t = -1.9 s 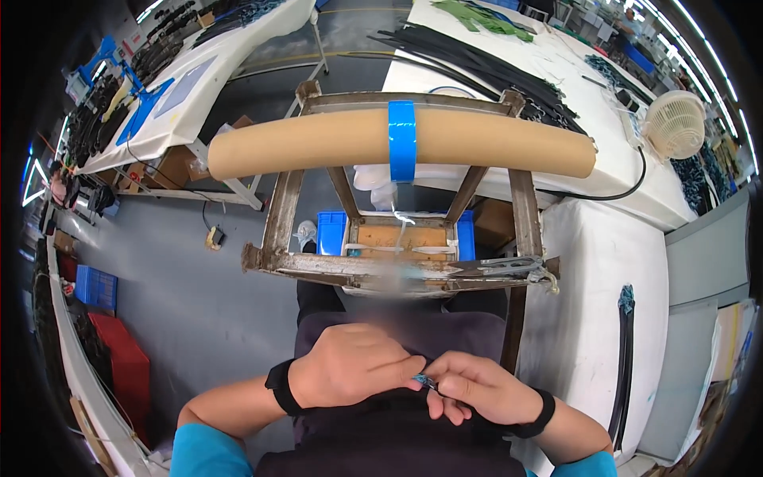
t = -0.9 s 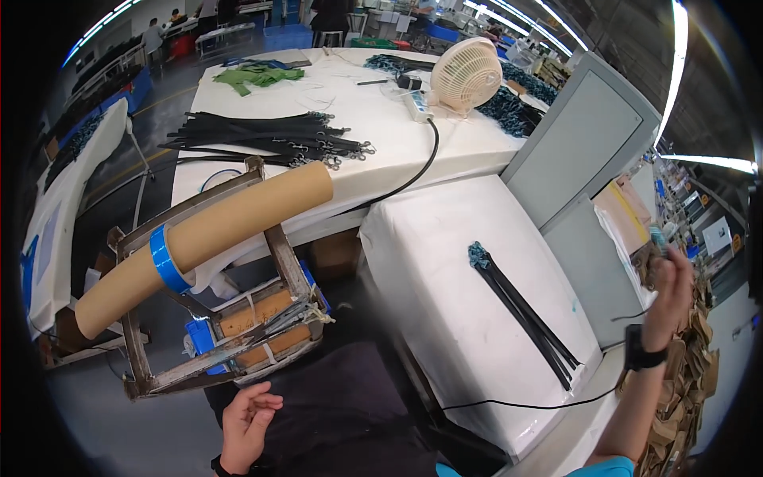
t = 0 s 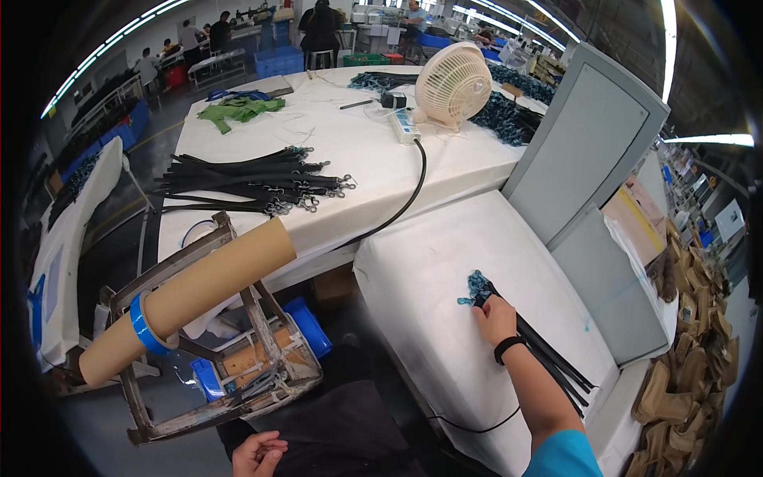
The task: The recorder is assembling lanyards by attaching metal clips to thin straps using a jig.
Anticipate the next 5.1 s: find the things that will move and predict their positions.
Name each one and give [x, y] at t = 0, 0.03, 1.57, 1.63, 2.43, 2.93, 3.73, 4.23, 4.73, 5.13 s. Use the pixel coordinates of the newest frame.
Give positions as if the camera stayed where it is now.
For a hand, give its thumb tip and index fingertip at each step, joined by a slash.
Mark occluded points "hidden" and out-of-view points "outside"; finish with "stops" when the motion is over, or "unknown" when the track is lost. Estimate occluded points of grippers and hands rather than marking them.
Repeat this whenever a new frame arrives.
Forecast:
black strap with metal clip: hidden hidden hidden hidden [227, 206] hidden hidden outside outside [291, 469]
left hand: [277, 451]/[278, 436] [276, 451]/[277, 436] [275, 448]/[273, 435] [274, 445]/[272, 432] [259, 432]/[258, 423] [252, 444]/[250, 432] outside outside outside [240, 459]/[228, 436]
right hand: [479, 311]/[485, 310] [479, 311]/[485, 310] [467, 284]/[487, 273] [466, 283]/[486, 268] [280, 214]/[280, 206] unknown

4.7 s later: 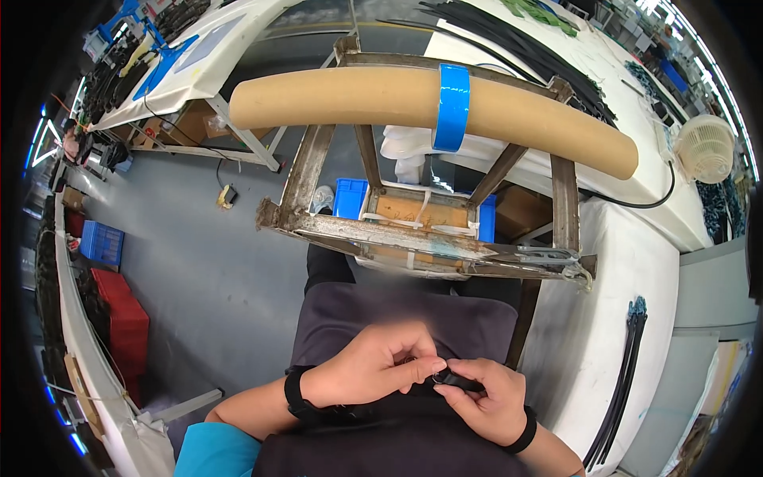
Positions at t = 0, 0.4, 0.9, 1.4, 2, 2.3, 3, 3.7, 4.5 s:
black strap with metal clip: [457, 379] [465, 361] [458, 334] [446, 333] [438, 340] [436, 343] [442, 342] [441, 347] [437, 339]
left hand: [437, 366]/[427, 367] [404, 315]/[408, 281] [430, 338]/[434, 334] [413, 360]/[417, 343] [416, 339]/[415, 327] [421, 329]/[411, 307] [423, 329]/[426, 317] [425, 330]/[431, 320] [420, 340]/[423, 330]
right hand: [438, 389]/[454, 362] [454, 373]/[466, 350] [447, 346]/[459, 321] [435, 344]/[441, 318] [426, 346]/[434, 326] [416, 352]/[433, 328] [428, 351]/[441, 333] [430, 358]/[443, 333] [431, 350]/[440, 332]

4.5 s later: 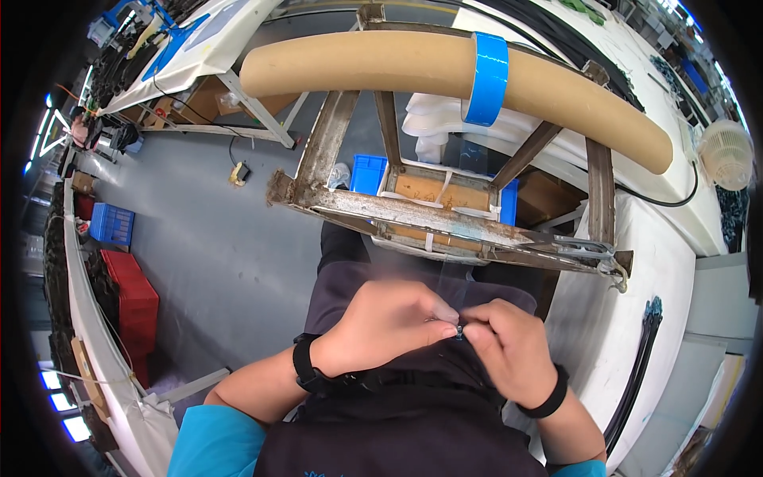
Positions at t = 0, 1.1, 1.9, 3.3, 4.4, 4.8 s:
black strap with metal clip: [461, 333] [465, 342] [462, 346] [464, 363] [474, 378] [473, 380]
metal thread snips on a string: [572, 247] [572, 247] [572, 247] [458, 333] [566, 245] [571, 240]
left hand: [444, 333]/[447, 322] [443, 322]/[450, 326] [436, 334]/[446, 325] [437, 363]/[450, 346] [447, 358]/[457, 341] [451, 377]/[458, 352]
right hand: [454, 344]/[464, 325] [458, 356]/[469, 331] [478, 358]/[493, 327] [469, 339]/[476, 335] [586, 245]/[586, 236] [580, 258]/[586, 236]

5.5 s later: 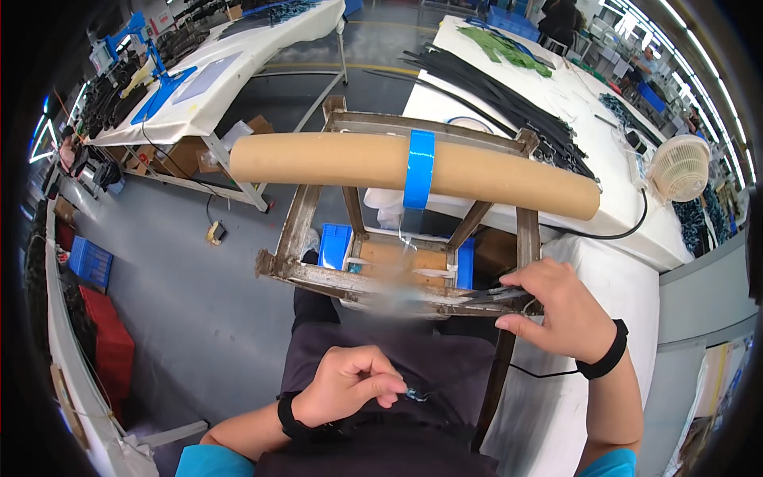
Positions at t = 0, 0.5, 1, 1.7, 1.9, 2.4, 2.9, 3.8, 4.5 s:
black strap with metal clip: [420, 397] [433, 400] [447, 396] hidden [677, 410] [610, 402] hidden hidden hidden
black strap with metal clip: hidden hidden hidden hidden hidden hidden hidden [484, 123] [573, 158]
left hand: [400, 382]/[394, 384] [410, 387]/[408, 391] [411, 394]/[416, 387] [397, 362]/[398, 360] [402, 368]/[403, 365] [395, 364]/[399, 361] [411, 361]/[413, 358] [395, 336]/[398, 340] [386, 341]/[387, 340]
right hand: [504, 324]/[513, 286] [428, 412]/[432, 382] [464, 411]/[461, 399] unknown

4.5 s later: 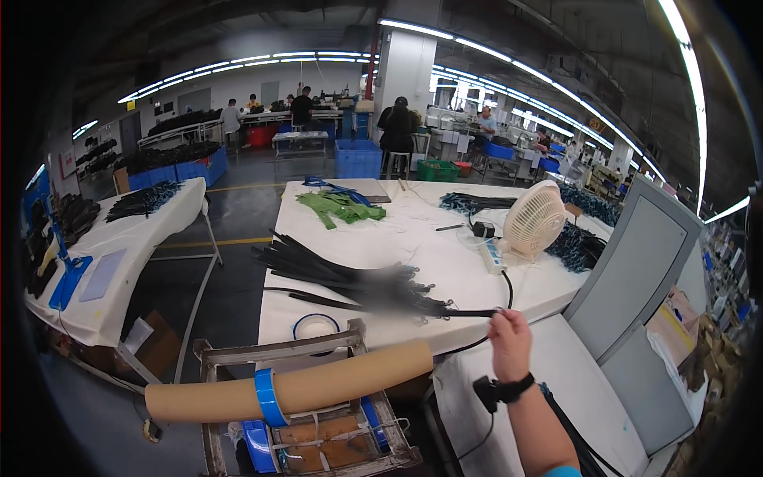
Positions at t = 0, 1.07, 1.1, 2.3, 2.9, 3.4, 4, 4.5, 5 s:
black strap with metal clip: [405, 311] outside outside outside outside outside outside outside outside
right hand: [493, 317]/[496, 312] outside outside outside outside outside outside outside outside

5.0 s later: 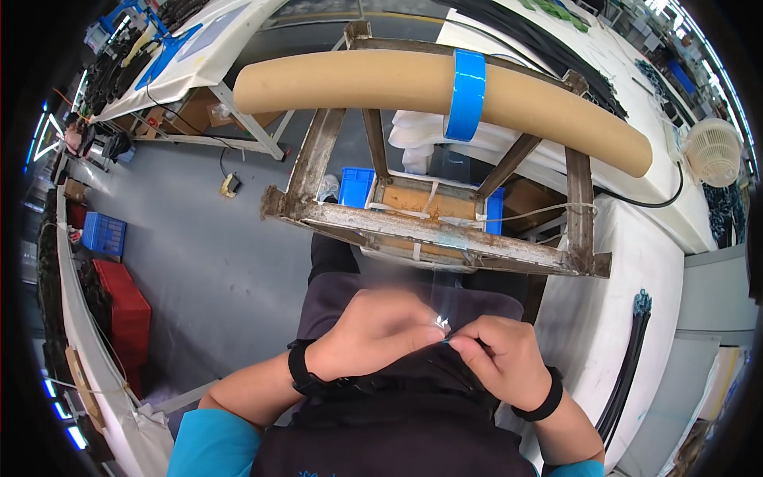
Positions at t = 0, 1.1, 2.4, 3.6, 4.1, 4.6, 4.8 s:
black strap with metal clip: [451, 340] [446, 343] hidden [412, 336] [434, 366] stops
metal thread snips on a string: hidden hidden hidden hidden [505, 347] [426, 344] hidden
left hand: [432, 333]/[434, 326] [422, 345]/[424, 334] [398, 341]/[399, 341] [391, 332]/[398, 323] [410, 361]/[417, 351] [415, 368]/[422, 356] [411, 365]/[420, 349]
right hand: [453, 349]/[463, 340] [446, 338]/[436, 341] [444, 243]/[445, 246] [446, 262]/[457, 243] [518, 332]/[500, 336] [435, 348]/[439, 345] [444, 323]/[444, 331]

